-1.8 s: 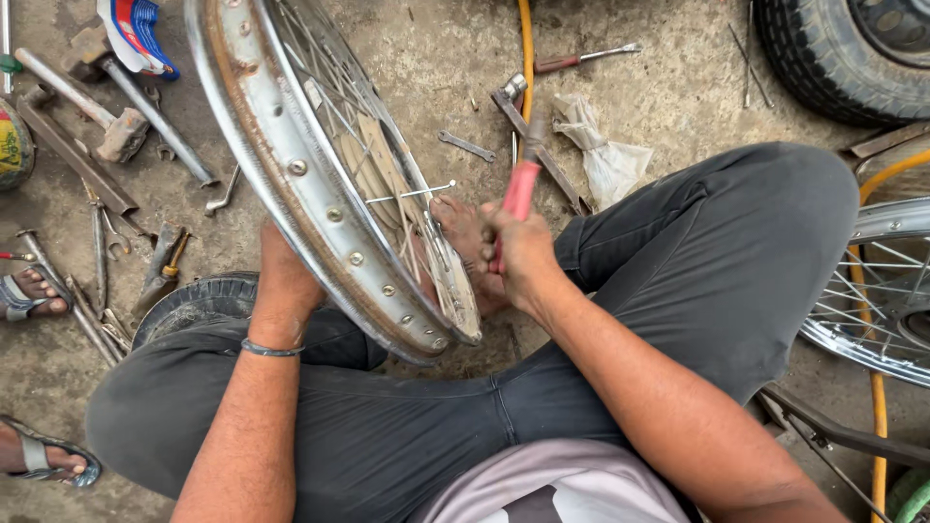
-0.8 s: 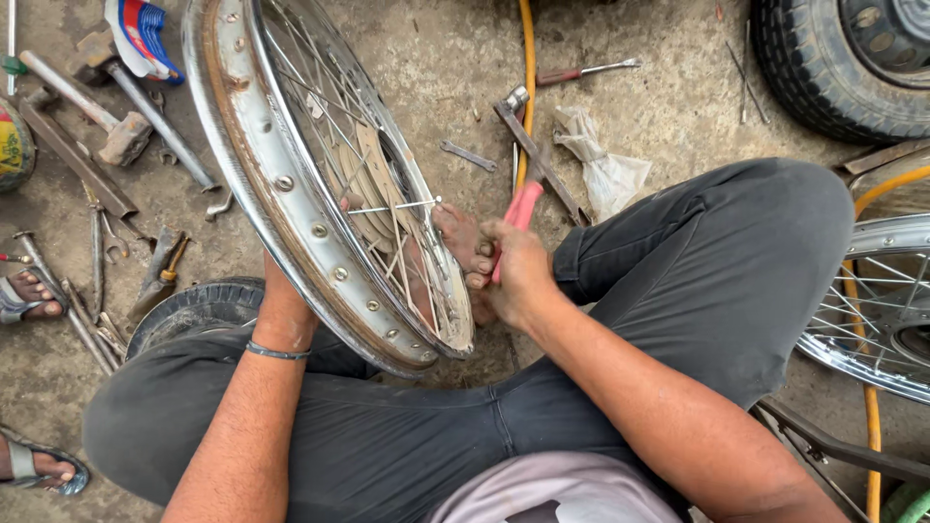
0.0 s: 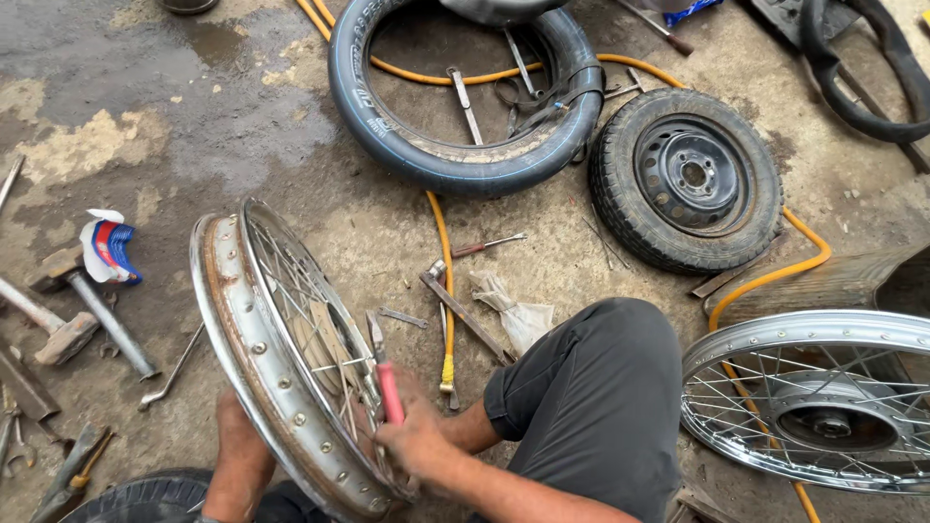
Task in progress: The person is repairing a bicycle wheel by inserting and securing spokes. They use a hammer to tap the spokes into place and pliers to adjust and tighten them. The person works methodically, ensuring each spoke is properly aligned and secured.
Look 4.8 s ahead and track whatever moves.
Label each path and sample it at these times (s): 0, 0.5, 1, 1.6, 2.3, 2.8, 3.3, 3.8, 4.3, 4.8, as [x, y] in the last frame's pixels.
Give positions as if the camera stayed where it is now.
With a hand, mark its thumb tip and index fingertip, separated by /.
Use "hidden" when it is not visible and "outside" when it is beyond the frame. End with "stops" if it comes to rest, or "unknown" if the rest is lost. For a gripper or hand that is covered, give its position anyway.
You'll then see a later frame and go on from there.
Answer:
rusty spoked wheel: [298, 360] [276, 350] [265, 363] [272, 360] [276, 364] [279, 363] [285, 364] [264, 392] [283, 384] [284, 383]
red-handled pliers: [387, 378] [433, 363] [378, 382] [379, 390] [376, 399] [376, 395] [406, 380] [407, 370] [398, 393] [380, 393]
thin metal spoke: [339, 365] [321, 370] [311, 376] [316, 375] [318, 379] [324, 373] [334, 370] [307, 390] [330, 378] [338, 373]
left hand: [279, 391]/[286, 381] [240, 390]/[251, 376] [238, 396]/[250, 385] [223, 388]/[246, 377] [237, 379]/[250, 376] [262, 375]/[272, 365] [261, 376]/[268, 367] [230, 379]/[242, 367] [262, 375]/[270, 364] [264, 377]/[275, 367]
right hand: [401, 404]/[401, 375] [390, 424]/[393, 409] [382, 436]/[386, 402] [383, 439]/[377, 396] [373, 452]/[365, 430] [393, 424]/[395, 420] [390, 439]/[386, 431] [395, 423]/[398, 401] [387, 440]/[382, 437] [386, 442]/[382, 427]

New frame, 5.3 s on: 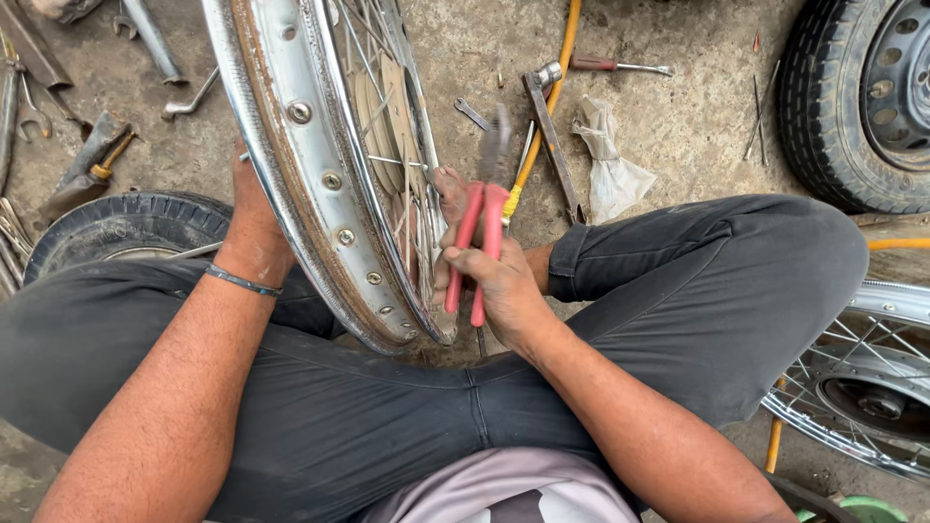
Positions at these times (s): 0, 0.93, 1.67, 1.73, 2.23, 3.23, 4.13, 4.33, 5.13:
rusty spoked wheel: [334, 157] [333, 166] [325, 168] [322, 169] [321, 167] [307, 172] [306, 175] [304, 180] [298, 174]
red-handled pliers: [485, 208] [445, 254] [459, 260] [474, 253] [449, 255] [471, 242] [451, 255] [471, 247] [426, 259]
thin metal spoke: [385, 161] [377, 167] [367, 176] [366, 174] [366, 170] [345, 170] [342, 177] [338, 179] [333, 172]
left hand: [292, 126]/[303, 109] [291, 137]/[308, 124] [261, 136]/[286, 121] [249, 128]/[283, 117] [280, 145]/[298, 126] [257, 166]/[298, 161] [258, 173]/[305, 166] [261, 167]/[301, 164] [262, 168]/[310, 165]
right hand: [455, 257]/[447, 257] [460, 312]/[465, 307] [461, 311]/[458, 288] [466, 310]/[464, 300] [457, 310]/[457, 293] [462, 299]/[461, 293] [457, 315]/[457, 299] [451, 304]/[453, 293] [442, 314]/[454, 290]

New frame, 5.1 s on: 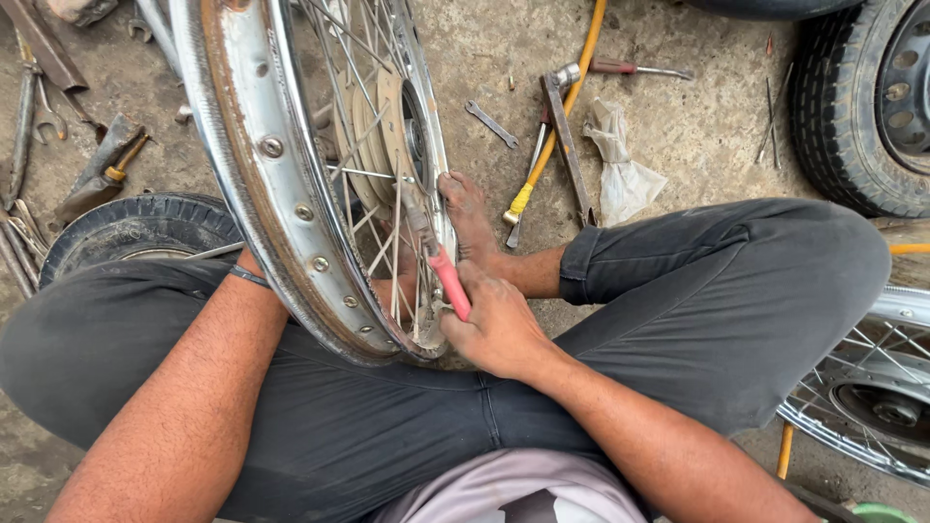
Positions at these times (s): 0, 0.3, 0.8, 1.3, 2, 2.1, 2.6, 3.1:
rusty spoked wheel: [314, 171] [323, 168] [352, 169] [318, 167] [364, 162] [373, 154] [377, 133] [507, 138]
red-handled pliers: [439, 261] [437, 262] [465, 256] [472, 251] [505, 236] [505, 234] [526, 225] [586, 215]
thin metal spoke: [349, 170] [362, 169] [404, 172] [344, 165] hidden hidden hidden hidden
left hand: [278, 165]/[327, 163] [276, 157]/[327, 148] [310, 131]/[331, 136] [242, 138]/[292, 112] [338, 173]/[348, 154] [346, 158]/[353, 144] [348, 157]/[370, 129] [500, 170]/[507, 154]
right hand: [453, 317]/[466, 294] [451, 318]/[463, 293] [457, 314]/[461, 289] [458, 301]/[463, 284] [484, 286]/[486, 276] [484, 286]/[487, 278] [511, 286]/[502, 265] [576, 268]/[571, 201]

